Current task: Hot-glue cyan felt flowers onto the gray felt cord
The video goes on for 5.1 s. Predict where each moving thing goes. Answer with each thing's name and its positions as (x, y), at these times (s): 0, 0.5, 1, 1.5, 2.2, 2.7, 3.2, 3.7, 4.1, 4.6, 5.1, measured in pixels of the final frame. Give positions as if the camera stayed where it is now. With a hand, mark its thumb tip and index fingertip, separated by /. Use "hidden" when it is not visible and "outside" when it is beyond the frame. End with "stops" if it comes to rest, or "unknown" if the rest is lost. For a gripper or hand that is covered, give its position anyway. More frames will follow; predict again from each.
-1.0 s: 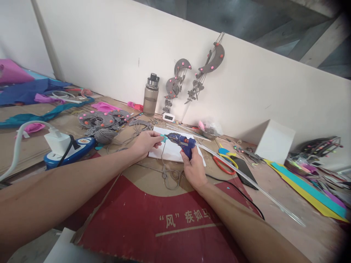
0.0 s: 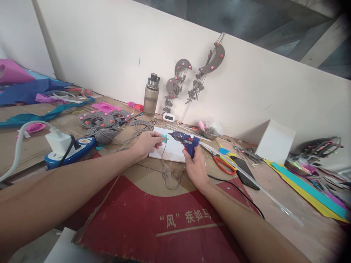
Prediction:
cyan felt flower: (165, 138) (169, 140) (170, 137) (171, 143) (172, 146) stops
left hand: (167, 139)/(163, 140) (171, 140)/(166, 142) (169, 138)/(167, 138) (172, 143)/(169, 144) (173, 145)/(170, 146) (172, 146)/(169, 147) (174, 146)/(171, 147) stops
right hand: (186, 150)/(188, 142) (184, 143)/(186, 144) (169, 144)/(174, 136) (177, 143)/(176, 143) stops

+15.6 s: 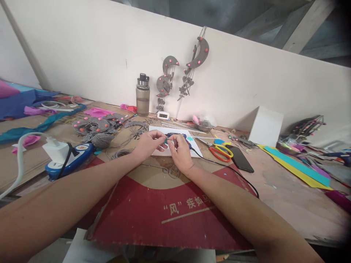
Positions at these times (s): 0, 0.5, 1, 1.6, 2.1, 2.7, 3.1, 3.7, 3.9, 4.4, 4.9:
blue hot glue gun: (182, 137) (182, 137) (182, 137) (181, 135) (193, 123) (191, 126) (183, 135) (181, 137) (183, 137) (184, 137) (181, 138)
cyan felt flower: (166, 140) (165, 138) (161, 133) (163, 135) (165, 144) (165, 140) (162, 137) stops
left hand: (168, 138)/(166, 139) (165, 135)/(164, 136) (160, 129)/(159, 131) (164, 134)/(162, 134) (168, 142)/(165, 142) (167, 138)/(164, 140) (164, 136)/(162, 137) stops
right hand: (170, 141)/(169, 141) (170, 141)/(169, 144) (187, 132)/(188, 132) (185, 142)/(187, 138) (192, 133)/(196, 127) (187, 135)/(189, 129) (184, 145)/(182, 139) (181, 146)/(182, 138) (182, 146)/(183, 139) (183, 145)/(183, 139) (181, 147)/(181, 140)

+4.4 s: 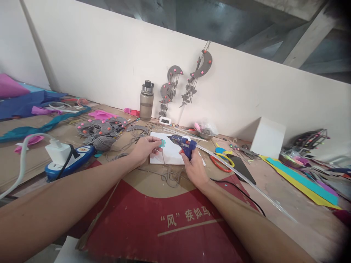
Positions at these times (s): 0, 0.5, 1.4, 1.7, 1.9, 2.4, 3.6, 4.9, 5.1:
right hand: (184, 153)/(184, 146) (182, 154)/(181, 147) (180, 155)/(181, 147) (180, 155)/(181, 147) (180, 155)/(181, 147) (180, 155)/(182, 146) (182, 147)/(187, 147) (170, 141)/(170, 144) (170, 141)/(170, 144)

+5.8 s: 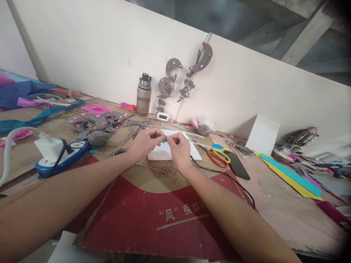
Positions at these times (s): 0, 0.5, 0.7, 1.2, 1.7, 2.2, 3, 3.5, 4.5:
cyan felt flower: (166, 139) (167, 140) (166, 142) (166, 142) (165, 139) (166, 140) (166, 140) (150, 124) (159, 129)
gray felt cord: (168, 172) (168, 173) (168, 173) (168, 173) (168, 173) (167, 173) (167, 173) (147, 149) (142, 172)
left hand: (164, 138)/(165, 139) (167, 140)/(167, 141) (168, 139)/(167, 142) (166, 142)/(165, 144) (162, 138)/(163, 140) (166, 140)/(166, 142) (167, 140)/(166, 141) (148, 124)/(148, 125) (155, 127)/(154, 129)
right hand: (169, 137)/(170, 141) (171, 138)/(169, 140) (171, 139)/(169, 141) (169, 142)/(167, 143) (169, 142)/(170, 140) (169, 140)/(169, 141) (169, 141)/(169, 141) (153, 154)/(147, 154) (182, 148)/(184, 146)

